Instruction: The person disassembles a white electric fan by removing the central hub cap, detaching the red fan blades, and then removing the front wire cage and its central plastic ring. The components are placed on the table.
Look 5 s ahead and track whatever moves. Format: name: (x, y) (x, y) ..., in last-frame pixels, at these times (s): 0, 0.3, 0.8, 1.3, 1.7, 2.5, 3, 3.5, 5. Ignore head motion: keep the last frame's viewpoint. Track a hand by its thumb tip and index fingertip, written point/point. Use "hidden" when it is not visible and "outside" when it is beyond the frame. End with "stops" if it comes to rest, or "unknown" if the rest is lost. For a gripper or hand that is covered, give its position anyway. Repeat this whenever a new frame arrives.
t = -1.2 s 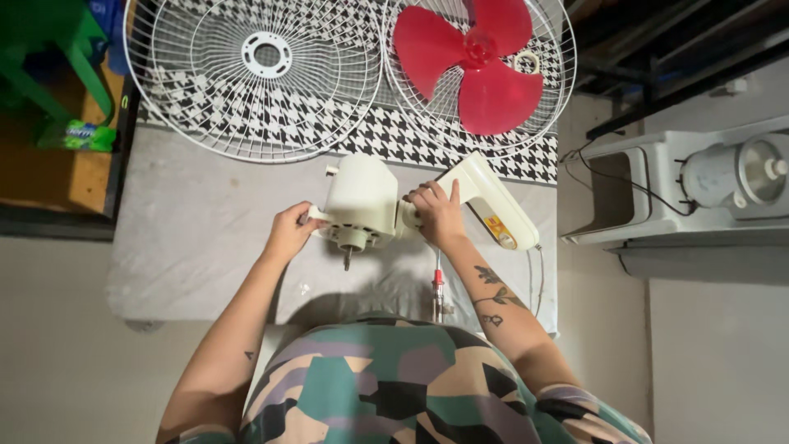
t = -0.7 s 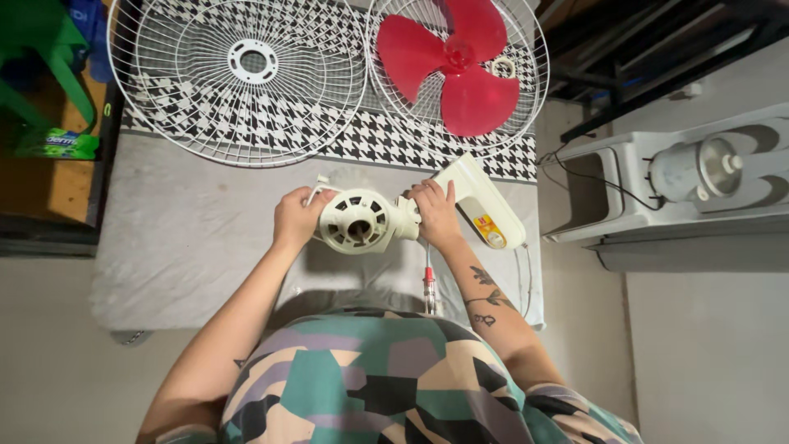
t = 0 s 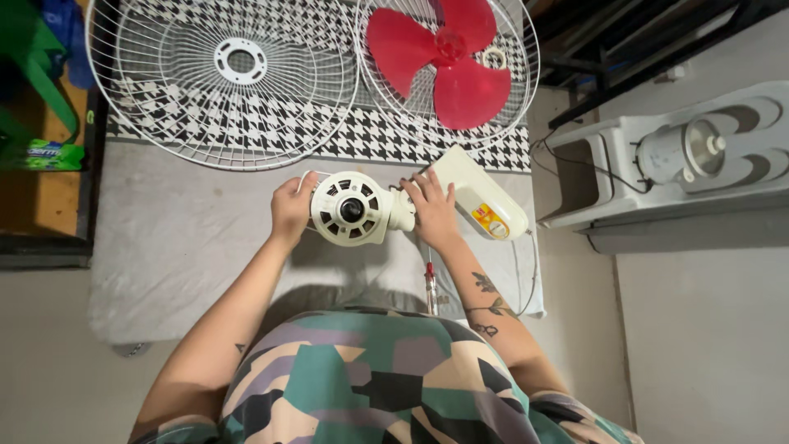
white fan motor and base: (372, 211) (377, 223) (378, 208) (374, 207) (393, 204) stops
white wire cage with hub ring: (240, 62) (240, 62) (240, 62) (240, 62) (240, 62) (240, 62) (235, 55) (239, 23) (354, 189)
left hand: (311, 173)/(319, 191) (318, 185)/(318, 203) (320, 169)/(318, 181) (313, 201)/(288, 172) (239, 227)/(226, 204) (201, 182)/(233, 178) (192, 167)/(217, 161) (199, 187)/(195, 152) (302, 314)/(293, 276)
right hand: (409, 217)/(404, 181) (413, 219)/(408, 191) (405, 215)/(414, 179) (385, 237)/(391, 206) (299, 277)/(281, 248) (260, 154)/(267, 154) (260, 168)/(279, 149) (283, 208)/(299, 173) (399, 306)/(424, 269)

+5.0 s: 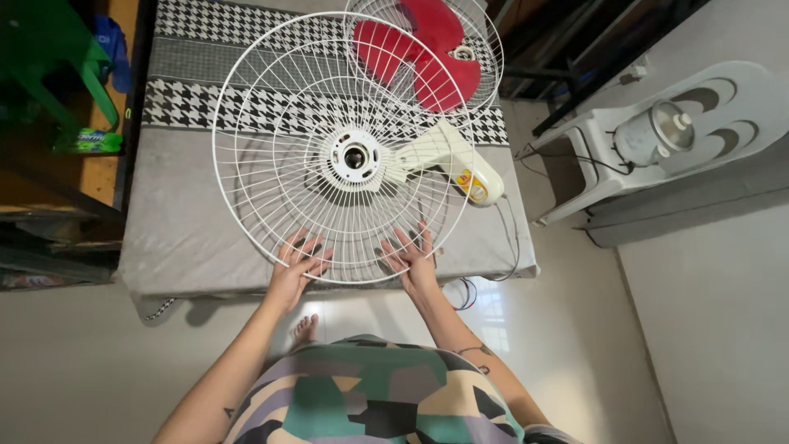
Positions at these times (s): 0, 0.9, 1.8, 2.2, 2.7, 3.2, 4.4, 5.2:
left hand: (313, 260)/(303, 230) (362, 200)/(341, 153) (348, 189)/(331, 148) (346, 190)/(325, 146) (348, 187)/(329, 135) (331, 189)/(302, 155) (335, 204)/(310, 171) (328, 202)/(304, 169)
right hand: (401, 255)/(422, 224) (378, 220)/(385, 181) (354, 204)/(373, 158) (362, 194)/(383, 155) (374, 182)/(385, 150) (364, 210)/(386, 156) (380, 193)/(403, 127) (372, 191)/(393, 129)

